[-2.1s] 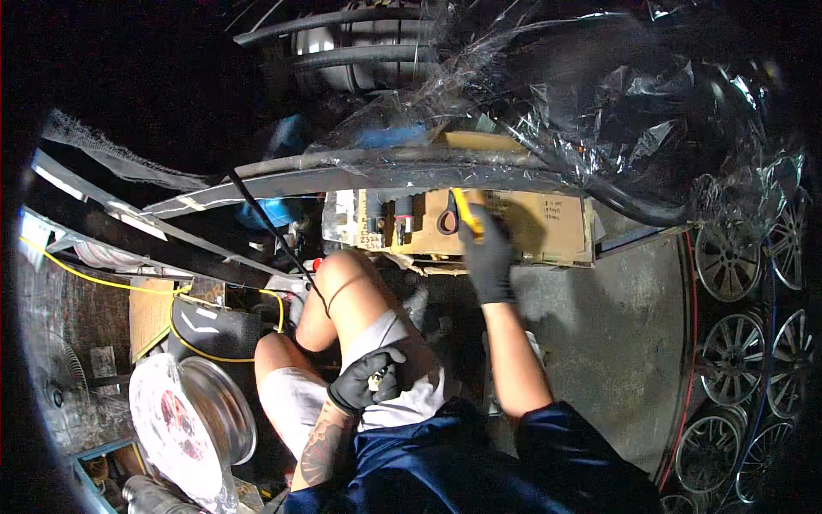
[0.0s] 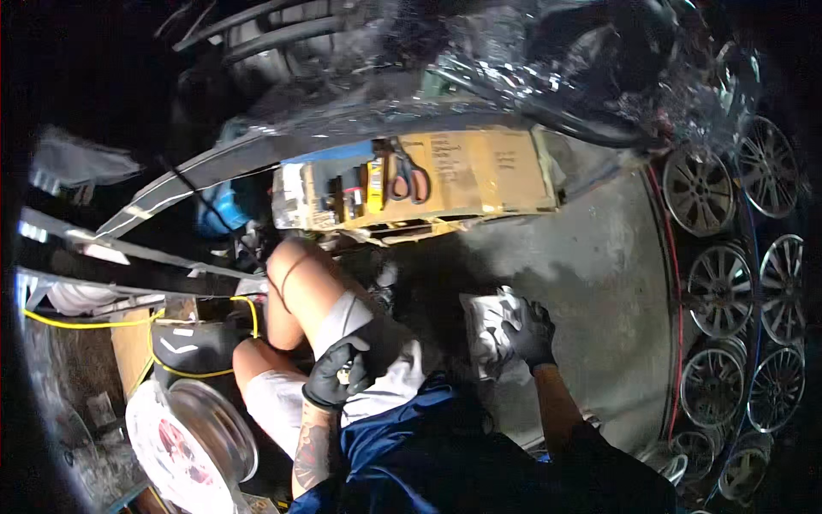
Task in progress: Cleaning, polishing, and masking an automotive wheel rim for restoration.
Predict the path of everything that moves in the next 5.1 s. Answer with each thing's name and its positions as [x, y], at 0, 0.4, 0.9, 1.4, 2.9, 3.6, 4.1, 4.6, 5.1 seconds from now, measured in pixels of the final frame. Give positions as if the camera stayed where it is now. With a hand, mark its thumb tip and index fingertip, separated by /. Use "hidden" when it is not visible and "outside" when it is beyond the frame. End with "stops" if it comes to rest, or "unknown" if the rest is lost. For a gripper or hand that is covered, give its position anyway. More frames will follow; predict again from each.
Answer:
pale blue-grey cloth: [495, 328] [512, 337] [487, 309] [510, 267] [337, 163] [344, 161] stops
white rag: hidden hidden hidden [396, 367] [391, 356] [383, 334] [418, 171] [409, 162] [416, 162]
long white rag: hidden hidden hidden hidden [440, 376] [431, 372] [379, 345] [386, 332] [388, 329]
left hand: [340, 348]/[364, 345] [350, 338]/[373, 339] [474, 376]/[465, 359] [352, 405]/[363, 392] [370, 387]/[379, 383] [385, 391]/[374, 361] [377, 392]/[377, 370] [378, 389]/[376, 368] [385, 374]/[374, 356]
right hand: [503, 322]/[519, 296] [534, 338]/[531, 325] [503, 328]/[500, 306] [541, 238]/[510, 221] [335, 131]/[339, 113] [409, 328]/[390, 308] [468, 130]/[462, 117] [419, 167]/[422, 141] [435, 149]/[437, 142]

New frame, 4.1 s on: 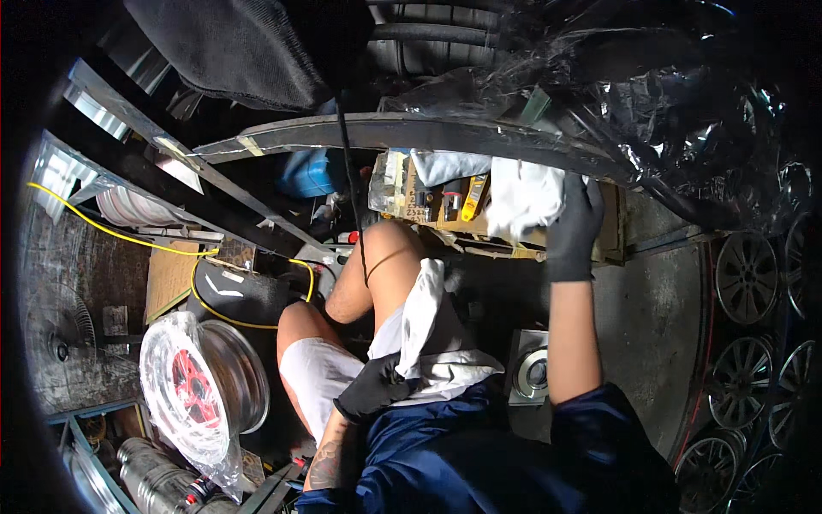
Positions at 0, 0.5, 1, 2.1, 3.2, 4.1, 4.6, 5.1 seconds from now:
white rag: [524, 197] [507, 185] [512, 188] [490, 186] stops
long white rag: [430, 344] [440, 335] [443, 332] [500, 201] [516, 207] stops
white box with tape rolls: [532, 369] [532, 369] [532, 369] hidden [532, 370] [549, 365] [580, 205] [576, 196]
left hand: [418, 387]/[423, 367] [420, 385]/[422, 365] [432, 373]/[426, 353] [446, 338]/[455, 330] [452, 341]/[458, 337] [442, 337]/[452, 330] [433, 336]/[445, 328] [432, 328]/[443, 322]
right hand: [569, 172]/[565, 158] [511, 190]/[520, 168] [530, 179]/[532, 172] [522, 190]/[532, 170] [532, 371]/[570, 361] [550, 372]/[555, 364] [584, 190]/[586, 179] [585, 181]/[591, 176]

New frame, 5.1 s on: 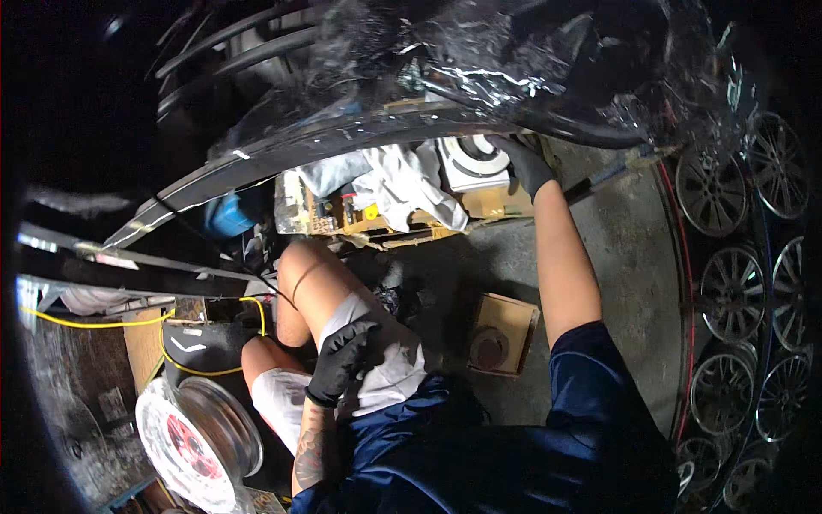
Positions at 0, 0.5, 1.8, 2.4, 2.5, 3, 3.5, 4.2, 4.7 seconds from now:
white box with tape rolls: [475, 158] [474, 161] [474, 161] [474, 161] [474, 161] [474, 161] [479, 163] [468, 162] [508, 167]
small brown cardboard box: [502, 334] [500, 334] [566, 172] [521, 169] stops
red tape roll with sanding disc: [488, 347] [486, 349] [555, 164] [530, 156] [527, 164] [362, 339] stops
left hand: [362, 337]/[374, 327] [351, 339]/[368, 330] [356, 341]/[370, 326] [351, 336]/[371, 323] [353, 335]/[375, 321] [360, 359]/[371, 336] [355, 358]/[372, 346] [355, 357]/[371, 341] [356, 354]/[371, 336]
right hand: [490, 138]/[500, 131] [518, 344]/[519, 342] [601, 181]/[606, 171] [521, 172]/[554, 133] [512, 189]/[544, 147] [431, 278]/[432, 232] [447, 196]/[512, 171] [442, 190]/[507, 166] [483, 203]/[551, 183]

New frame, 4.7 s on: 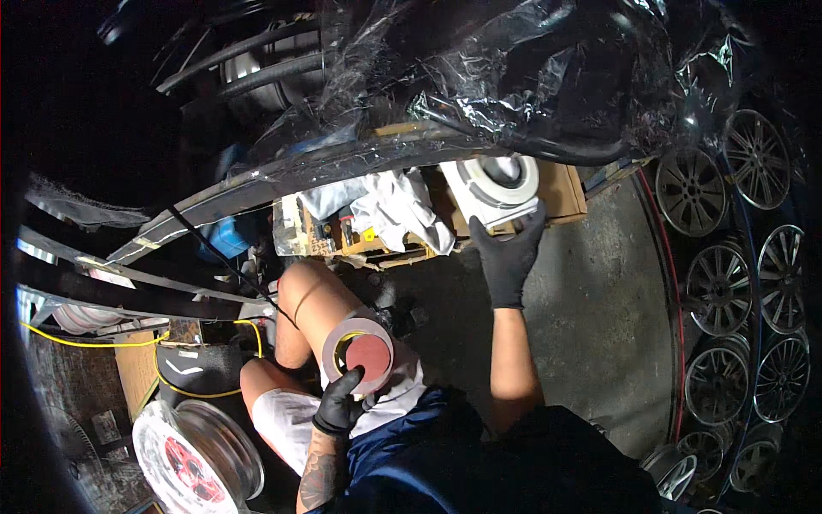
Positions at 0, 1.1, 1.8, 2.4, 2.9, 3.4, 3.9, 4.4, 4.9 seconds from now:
white box with tape rolls: [495, 186] [554, 178] [545, 176] stops
red tape roll with sanding disc: [358, 356] [360, 356] [460, 302] [453, 170] [445, 171] stops
small bit wrapped in masking tape: hidden hidden hidden [390, 387] [391, 367] [388, 360] [307, 443] [329, 474] [320, 496]
strip of masking tape: hidden hidden hidden hidden hidden hidden hidden [351, 412] [340, 425]
left hand: [358, 371]/[371, 353] [360, 374]/[369, 358] [429, 357]/[436, 346] [396, 362]/[409, 348] [382, 346]/[407, 331] [369, 356]/[388, 332] [314, 444]/[299, 429] [342, 483]/[323, 466] [316, 507]/[309, 479]
right hand: [472, 221]/[535, 199] [533, 196]/[585, 190] [490, 289]/[477, 278] [473, 160]/[463, 162] [476, 181]/[477, 173] [391, 375]/[380, 348] [325, 438]/[305, 431] [311, 450]/[315, 453] [301, 456]/[303, 461]

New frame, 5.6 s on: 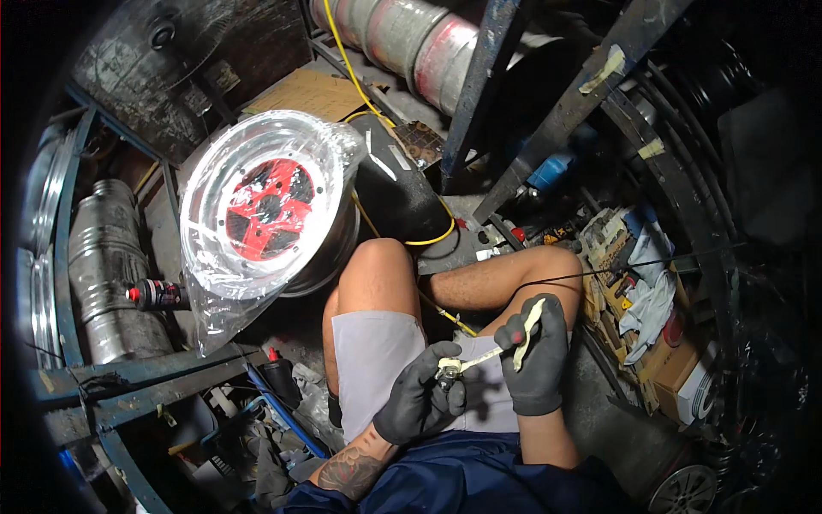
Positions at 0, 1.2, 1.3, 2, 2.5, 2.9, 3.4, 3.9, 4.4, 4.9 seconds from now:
small bit wrapped in masking tape: [448, 370] [440, 353] [442, 354] [441, 375] [441, 401] [442, 419] [440, 359] [446, 357] [456, 379] [462, 361]
strip of masking tape: [527, 332] [591, 410] stops
left hand: [434, 355]/[455, 358] [442, 353]/[455, 350] [445, 355]/[456, 348] [449, 381]/[454, 347] [447, 383]/[458, 346] [444, 432]/[455, 412] [423, 362]/[441, 349] [442, 366]/[439, 328] [453, 381]/[446, 378] [464, 378]/[459, 355]
right hand: [551, 307]/[535, 311] [456, 371]/[457, 347] [458, 370]/[457, 348] [448, 386]/[447, 374] [452, 387]/[450, 372] [470, 378]/[467, 372] [471, 356]/[466, 349] [452, 381]/[460, 341] [468, 375]/[461, 367] [474, 368]/[472, 353]

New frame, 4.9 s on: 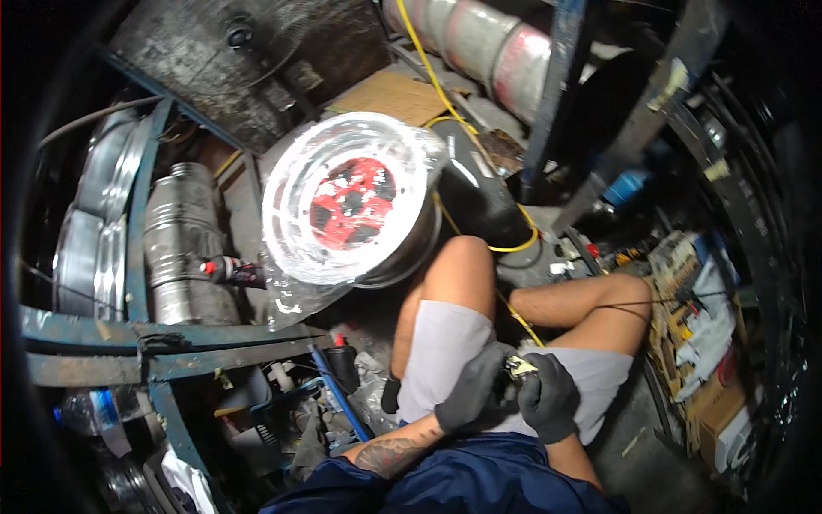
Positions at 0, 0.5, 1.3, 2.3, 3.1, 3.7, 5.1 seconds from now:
small bit wrapped in masking tape: [519, 368] [557, 359] [505, 378] [509, 395] [510, 373] [724, 310] hidden
left hand: [518, 384]/[516, 361] [505, 372]/[529, 373] [518, 388]/[525, 371] [509, 404]/[512, 410] [518, 399]/[522, 362] [525, 403]/[528, 385] [239, 199]/[240, 190]
right hand: [529, 376]/[529, 361] [565, 349]/[549, 367] [524, 373]/[518, 367] [525, 408]/[516, 391] [516, 375]/[506, 360] [721, 323]/[727, 315] [428, 132]/[415, 143]

